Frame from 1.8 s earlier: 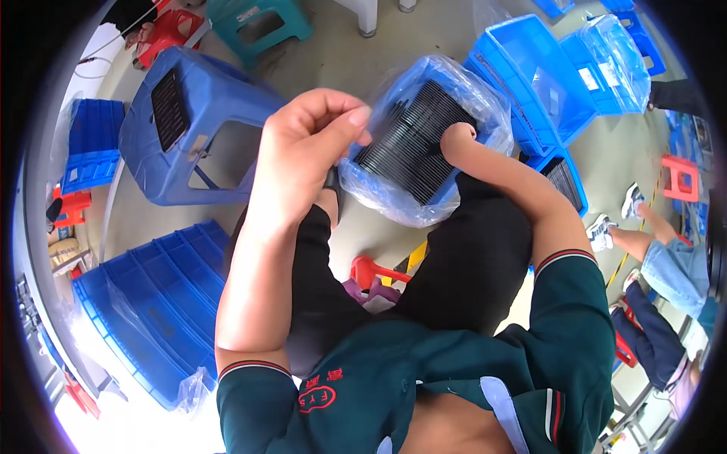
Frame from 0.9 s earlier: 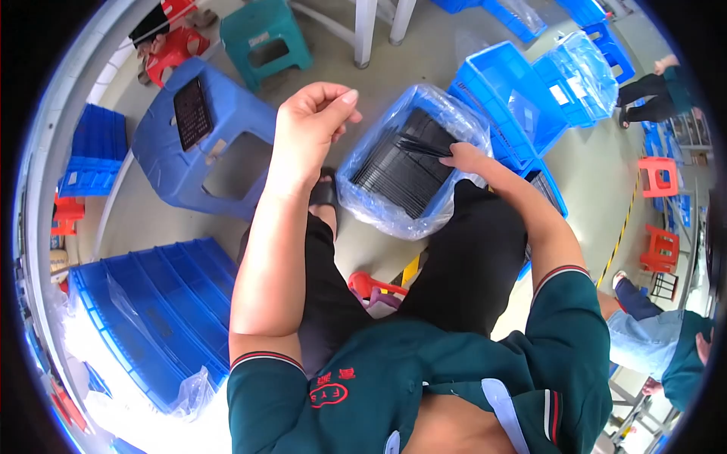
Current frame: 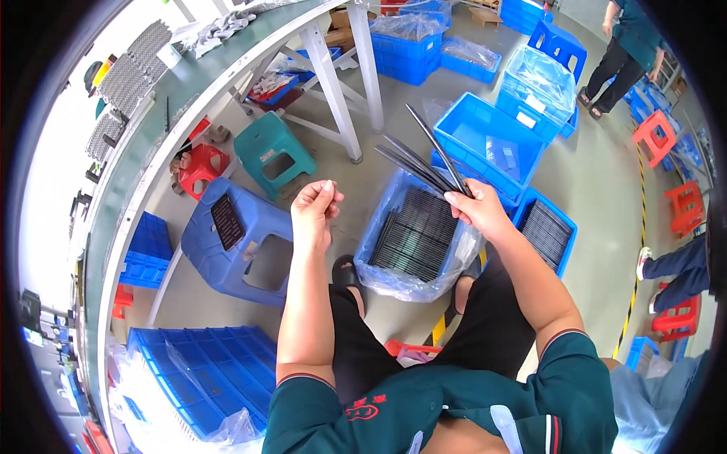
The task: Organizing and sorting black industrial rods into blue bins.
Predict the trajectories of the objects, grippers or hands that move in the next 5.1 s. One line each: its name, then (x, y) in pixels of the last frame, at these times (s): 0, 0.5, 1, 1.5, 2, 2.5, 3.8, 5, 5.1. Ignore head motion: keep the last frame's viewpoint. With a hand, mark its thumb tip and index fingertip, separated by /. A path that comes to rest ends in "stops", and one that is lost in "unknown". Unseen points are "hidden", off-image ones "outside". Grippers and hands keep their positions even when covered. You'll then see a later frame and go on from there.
bundle of thin black rods: (429, 162) (425, 171) (411, 187) (411, 185) (408, 184) (407, 187) (404, 202) (394, 219) (395, 219)
left hand: (330, 183)/(334, 185) (332, 187)/(338, 187) (340, 198)/(344, 199) (340, 206)/(347, 204) (353, 209)/(355, 202) (339, 207)/(340, 200) (340, 218)/(344, 212) (335, 209)/(337, 201) (336, 211)/(337, 203)
right hand: (449, 194)/(453, 200) (443, 202)/(453, 209) (434, 214)/(446, 219) (435, 209)/(450, 209) (433, 207)/(450, 205) (433, 211)/(449, 211) (433, 218)/(448, 212) (426, 232)/(434, 237) (427, 233)/(435, 237)

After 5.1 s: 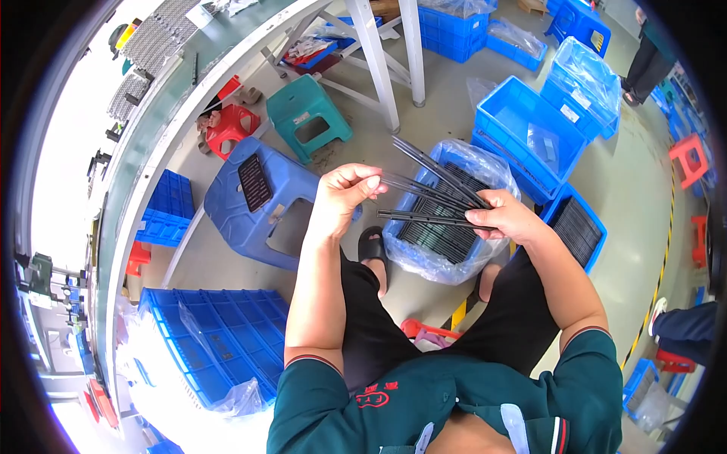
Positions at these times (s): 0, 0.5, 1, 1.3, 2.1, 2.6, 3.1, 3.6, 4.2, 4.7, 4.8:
bundle of thin black rods: (437, 195) (435, 202) (439, 205) (438, 206) (431, 200) (431, 201) (437, 205) (434, 203) (426, 221) stops
left hand: (376, 179)/(378, 171) (367, 186)/(373, 180) (372, 194)/(379, 190) (376, 194)/(385, 191) (365, 184)/(368, 174) (373, 186)/(376, 179) (368, 190)/(376, 187) (384, 193)/(388, 182) (359, 177)/(366, 174) (362, 188)/(367, 183) (367, 188)/(371, 183)
right hand: (468, 214)/(476, 220) (469, 218)/(477, 223) (472, 223)/(481, 227) (472, 220)/(482, 225) (463, 210)/(473, 223) (463, 209)/(474, 223) (469, 211)/(478, 221) (463, 210)/(472, 220) (458, 227)/(467, 240) stops

